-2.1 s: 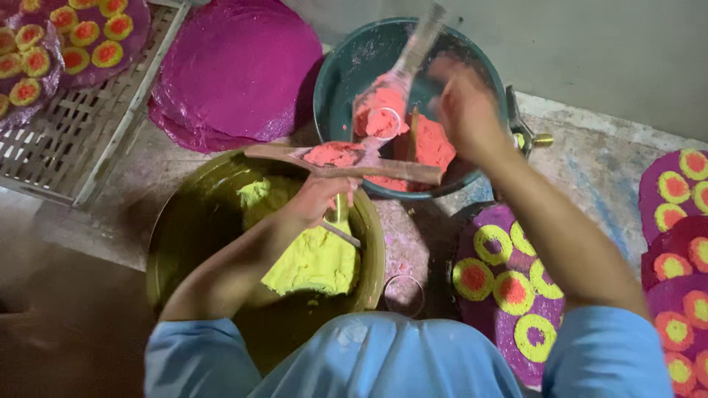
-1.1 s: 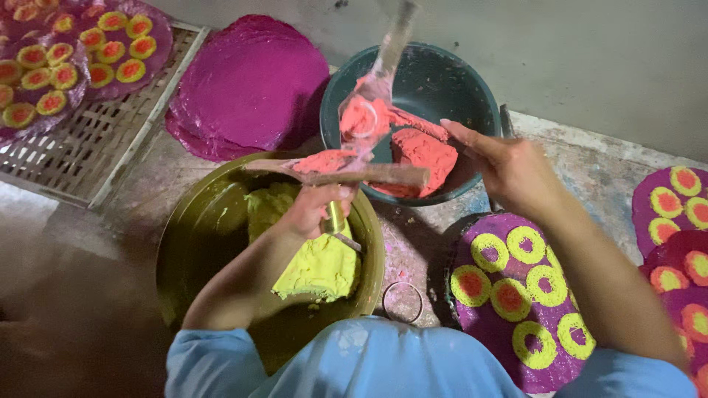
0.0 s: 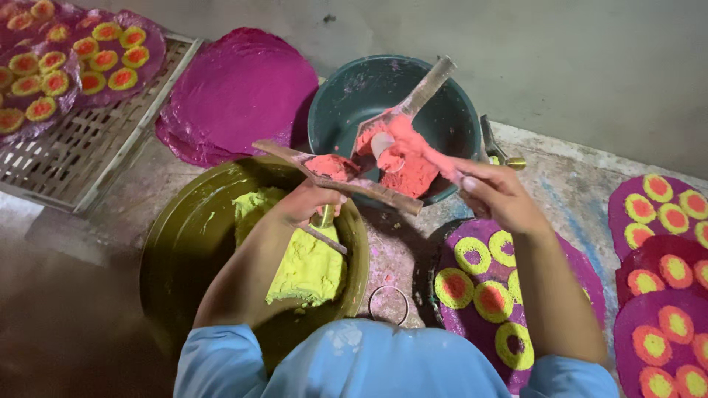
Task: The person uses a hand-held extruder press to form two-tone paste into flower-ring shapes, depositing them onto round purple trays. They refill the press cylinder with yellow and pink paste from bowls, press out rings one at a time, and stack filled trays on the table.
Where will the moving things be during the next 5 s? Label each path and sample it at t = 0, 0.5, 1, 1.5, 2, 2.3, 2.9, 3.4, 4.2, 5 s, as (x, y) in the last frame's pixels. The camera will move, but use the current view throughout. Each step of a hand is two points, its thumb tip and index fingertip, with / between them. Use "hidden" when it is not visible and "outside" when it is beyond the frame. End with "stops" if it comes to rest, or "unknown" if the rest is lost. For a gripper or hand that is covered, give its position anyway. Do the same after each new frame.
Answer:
wooden extruder press with brass cylinder: (335, 175) (320, 150) (354, 171) (344, 164) (352, 176) (367, 184) (348, 156) (354, 158) (295, 149) (457, 339)
flat spatula coated in pink paste: (431, 155) (390, 172) (402, 203) (393, 217) (414, 188) (389, 193) (373, 194) (381, 193) (403, 175) (411, 206)
left hand: (340, 200)/(346, 191) (332, 165)/(339, 165) (330, 147)/(338, 128) (366, 166)/(355, 146) (357, 168)/(357, 134) (376, 198)/(374, 170) (354, 165)/(342, 135) (363, 162)/(326, 118) (311, 157)/(309, 145) (473, 358)/(467, 327)
right hand: (460, 180)/(442, 161) (427, 190)/(418, 174) (425, 208)/(412, 204) (412, 225)/(410, 225) (447, 197)/(427, 192) (414, 203)/(406, 194) (403, 225)/(393, 198) (403, 222)/(396, 199) (442, 197)/(443, 191) outside/(585, 379)

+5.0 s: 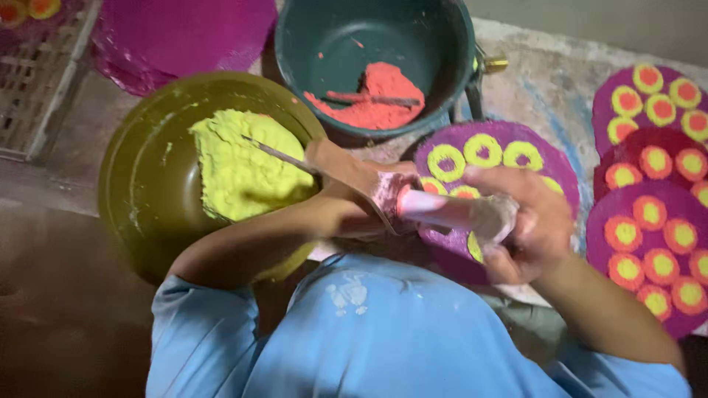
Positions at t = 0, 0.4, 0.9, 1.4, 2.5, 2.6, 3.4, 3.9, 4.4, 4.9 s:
wooden extruder press with brass cylinder: (404, 201) (485, 220) (560, 256) (538, 246) (628, 239) (602, 237) (514, 237) (557, 247) (562, 246) (552, 196)
round purple sheet with yellow paste rings: (492, 182) (492, 182) (492, 182) (492, 182) (486, 206) stops
left hand: (425, 224)/(420, 197) (479, 241)/(493, 215) (492, 170)/(540, 157) (481, 170)/(495, 178) (413, 180)/(423, 150) (439, 167)/(443, 141) (448, 161)/(469, 173) (506, 167)/(523, 174) (506, 160)/(525, 179) (505, 115)/(523, 132)
right hand: (486, 238)/(513, 201) (549, 261)/(547, 187) (617, 285)/(562, 298) (577, 282)/(561, 315) (678, 306)/(581, 268) (654, 295)/(570, 264) (546, 265)/(537, 296) (607, 280)/(581, 314) (591, 279)/(581, 308) (588, 226)/(571, 254)

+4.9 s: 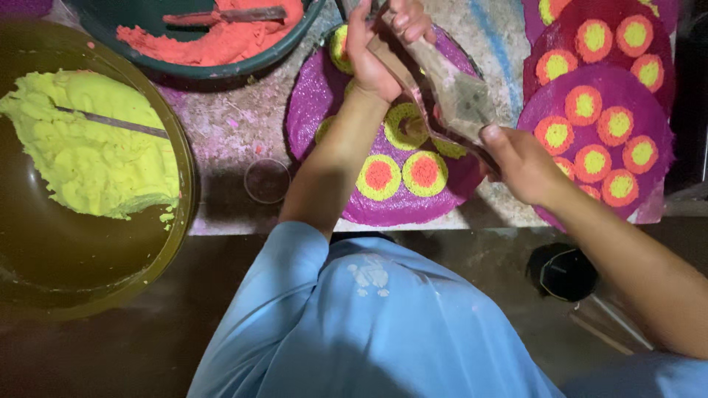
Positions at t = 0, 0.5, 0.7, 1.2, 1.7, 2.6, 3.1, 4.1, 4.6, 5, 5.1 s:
wooden extruder press with brass cylinder: (448, 99) (437, 88) (459, 90) (486, 102) (490, 55) (447, 3) outside outside outside stops
round purple sheet with yellow paste rings: (389, 124) (389, 124) (389, 124) (389, 124) (389, 124) (389, 124) (389, 124) (390, 119) (383, 118) (366, 121) (361, 122)
left hand: outside/(395, 17) outside outside (426, 3)/(446, 27) outside outside outside (310, 94)/(305, 67) (304, 123)/(292, 115) (306, 110)/(297, 106) (306, 108)/(298, 105)
right hand: (492, 128)/(483, 161) (469, 114)/(470, 137) (509, 122)/(482, 157) (521, 136)/(516, 168) (530, 90)/(515, 130) (484, 37)/(478, 71) (468, 28)/(470, 56) outside (471, 20)/outside (483, 116)/(492, 111) (485, 115)/(490, 114)

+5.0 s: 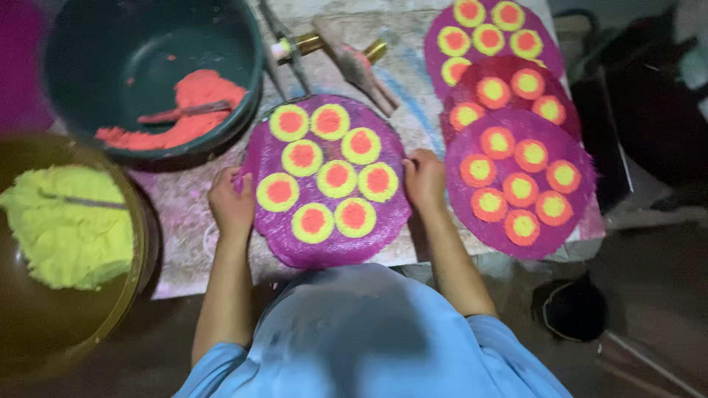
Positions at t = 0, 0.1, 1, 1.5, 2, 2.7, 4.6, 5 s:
wooden extruder press with brass cylinder: (356, 66) (356, 66) (356, 66) (359, 61) (371, 19) (286, 127) (518, 205) (488, 183)
round purple sheet with yellow paste rings: (326, 179) (323, 180) (461, 135) (473, 127) stops
plain round purple sheet: (20, 72) (20, 72) (20, 72) (20, 72) (20, 72) (20, 72) hidden (320, 174)
left hand: (251, 171)/(243, 169) (249, 169)/(243, 168) (417, 90)/(414, 81) (272, 179)/(254, 162) (232, 227)/(219, 211) outside unknown
right hand: (401, 157)/(408, 152) (403, 156)/(407, 155) (556, 114)/(561, 115) (379, 73)/(385, 51) (364, 54)/(374, 17) (262, 193)/(272, 178) (467, 266)/(468, 255) (450, 250)/(453, 229)

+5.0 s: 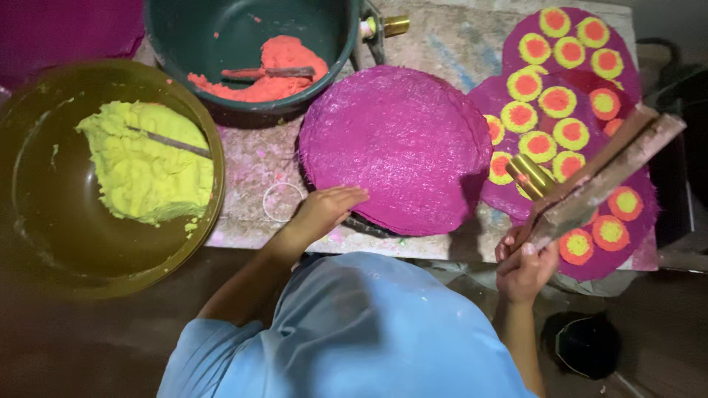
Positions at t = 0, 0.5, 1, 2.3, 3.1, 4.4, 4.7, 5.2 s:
wooden extruder press with brass cylinder: (581, 186) (506, 137) (399, 134) (190, 28) outside (154, 1) (152, 0) (158, 3)
flat spatula coated in pink paste: (269, 73) (269, 73) (269, 73) (281, 59) (262, 52) (296, 60) (291, 93) (252, 93)
thin metal ring: (283, 202) (287, 203) (345, 173) stops
left hand: (350, 216)/(370, 193) (271, 200)/(262, 195) (334, 183)/(319, 135) (210, 51)/(210, 44) outside (179, 3)/(180, 8) (180, 5)/outside (183, 7)/(184, 9)
right hand: (529, 247)/(530, 228) (460, 203)/(466, 200) (409, 202)/(407, 185) (290, 39)/(286, 24) (280, 68)/(269, 48) (306, 79)/(313, 75) (297, 103)/(307, 103) (245, 95)/(240, 78)

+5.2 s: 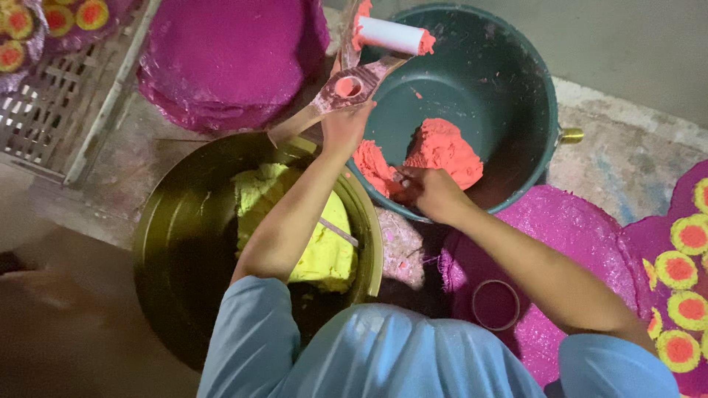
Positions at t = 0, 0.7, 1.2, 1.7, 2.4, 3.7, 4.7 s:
wooden extruder press with brass cylinder: (348, 84) (431, 156) (409, 143) (401, 132) (404, 137) (406, 118) (592, 373)
flat spatula coated in pink paste: (398, 177) (461, 178) (448, 165) (453, 150) (447, 168) hidden hidden
left hand: (374, 95)/(369, 92) (427, 183)/(434, 132) (404, 147)/(417, 108) (421, 148)/(420, 107) (408, 142)/(411, 104) (417, 140)/(426, 132) (590, 385)/(592, 355)
right hand: (403, 191)/(398, 168) (486, 190)/(479, 177) (494, 183)/(491, 167) (529, 165)/(508, 150) (490, 186)/(477, 171) (485, 166)/(495, 120) outside/(695, 383)

